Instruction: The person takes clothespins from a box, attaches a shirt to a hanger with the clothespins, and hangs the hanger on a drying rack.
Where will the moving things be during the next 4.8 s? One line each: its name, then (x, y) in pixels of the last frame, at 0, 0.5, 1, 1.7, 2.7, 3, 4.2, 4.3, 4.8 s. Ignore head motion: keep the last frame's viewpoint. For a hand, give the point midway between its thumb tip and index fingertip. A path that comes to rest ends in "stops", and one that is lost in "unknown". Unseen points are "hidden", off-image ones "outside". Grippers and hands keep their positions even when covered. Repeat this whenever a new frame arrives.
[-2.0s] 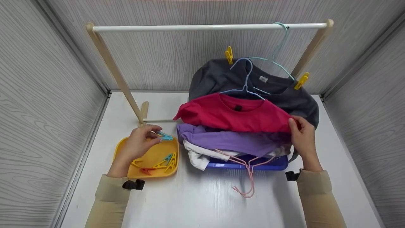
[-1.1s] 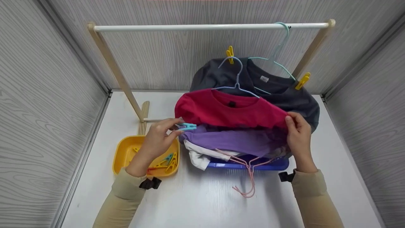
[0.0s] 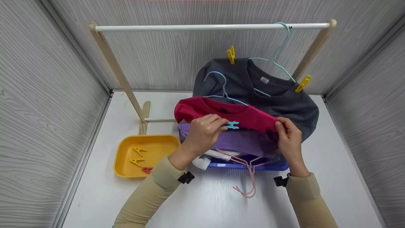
red T-shirt on blue hanger: (230, 117) (243, 121) (213, 113) (214, 114) (232, 118) (231, 114) (238, 111) stops
light blue clothespin: (232, 125) (247, 117) (256, 111) hidden (263, 108) (271, 105) (286, 99) stops
left hand: (226, 121) (239, 111) (249, 106) (254, 106) (225, 121) (203, 126) (160, 153) (162, 153) (166, 155)
right hand: (273, 118) (273, 119) (272, 119) (271, 120) (277, 118) (284, 117) (296, 111) stops

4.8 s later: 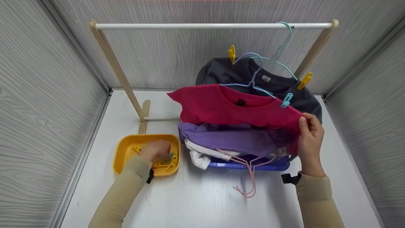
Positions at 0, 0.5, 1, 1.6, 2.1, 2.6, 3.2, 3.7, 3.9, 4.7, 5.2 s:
light blue clothespin: (171, 156) (170, 155) (168, 154) (161, 151) (160, 147) (161, 144) (169, 126) (175, 118) (178, 115) (183, 103) (191, 96)
left hand: (166, 154) (164, 154) (161, 153) (159, 151) (155, 144) (158, 140) (165, 123) (169, 115) (171, 112) (177, 101) (184, 93)

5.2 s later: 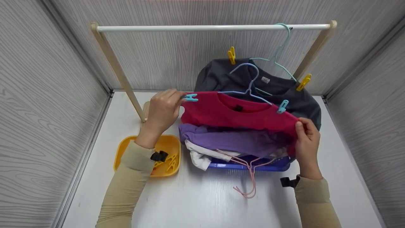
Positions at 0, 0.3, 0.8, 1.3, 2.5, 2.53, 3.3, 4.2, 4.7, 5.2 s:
red T-shirt on blue hanger: (238, 117) (238, 118) (238, 119) (237, 121) (238, 121) (238, 121) (236, 121) (237, 121) (236, 111) (239, 104)
light blue clothespin: (283, 106) (282, 108) (281, 109) (279, 111) (279, 111) (279, 111) (276, 108) (275, 107) (280, 95) (283, 83)
light blue clothespin: (190, 98) (194, 96) (197, 97) (200, 102) (198, 99) (198, 99) (196, 98) (196, 96) (199, 83) (201, 73)
left hand: (184, 94) (186, 92) (189, 91) (191, 93) (185, 102) (185, 102) (183, 101) (180, 100) (180, 88) (181, 78)
right hand: (293, 117) (293, 118) (292, 118) (290, 119) (290, 120) (290, 120) (288, 120) (289, 122) (294, 111) (298, 99)

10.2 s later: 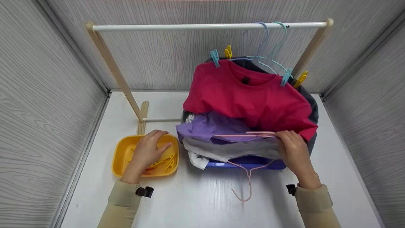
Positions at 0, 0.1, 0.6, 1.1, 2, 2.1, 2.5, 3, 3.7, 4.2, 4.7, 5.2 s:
purple shirt on pink hanger: (227, 131) (228, 129) (236, 124) (229, 128) (226, 139) (225, 139) (226, 140) (227, 140) (226, 134) (224, 129) (224, 130) (224, 133)
yellow clothespin: (158, 163) (158, 163) (158, 163) (158, 163) (158, 163) (158, 163) (158, 163) (158, 163) (162, 160) (159, 156) (155, 151) (155, 143)
left hand: (168, 136) (168, 135) (166, 134) (167, 133) (161, 135) (158, 137) (152, 148) (156, 158) (158, 159) (157, 156) (154, 151) (154, 143)
right hand: (273, 133) (276, 129) (282, 112) (268, 123) (263, 139) (265, 141) (271, 147) (272, 149) (276, 139) (274, 132) (271, 131) (268, 133)

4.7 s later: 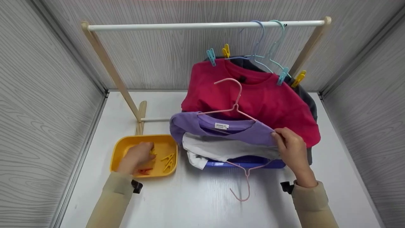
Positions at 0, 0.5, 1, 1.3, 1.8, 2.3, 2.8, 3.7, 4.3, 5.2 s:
purple shirt on pink hanger: (223, 130) (222, 132) (222, 132) (222, 132) (222, 132) (220, 127) (220, 116) (224, 123) (227, 127) (229, 129)
yellow clothespin: (153, 152) (153, 144) (157, 141) (159, 137) (167, 135) (177, 134) (182, 132) (213, 127) (218, 119) (236, 114)
left hand: (153, 151) (152, 144) (154, 138) (156, 136) (162, 134) (172, 132) (179, 130) (206, 124) (213, 113) (234, 109)
right hand: (270, 131) (267, 132) (267, 133) (267, 133) (267, 133) (268, 128) (270, 115) (257, 119) (254, 120) (254, 122)

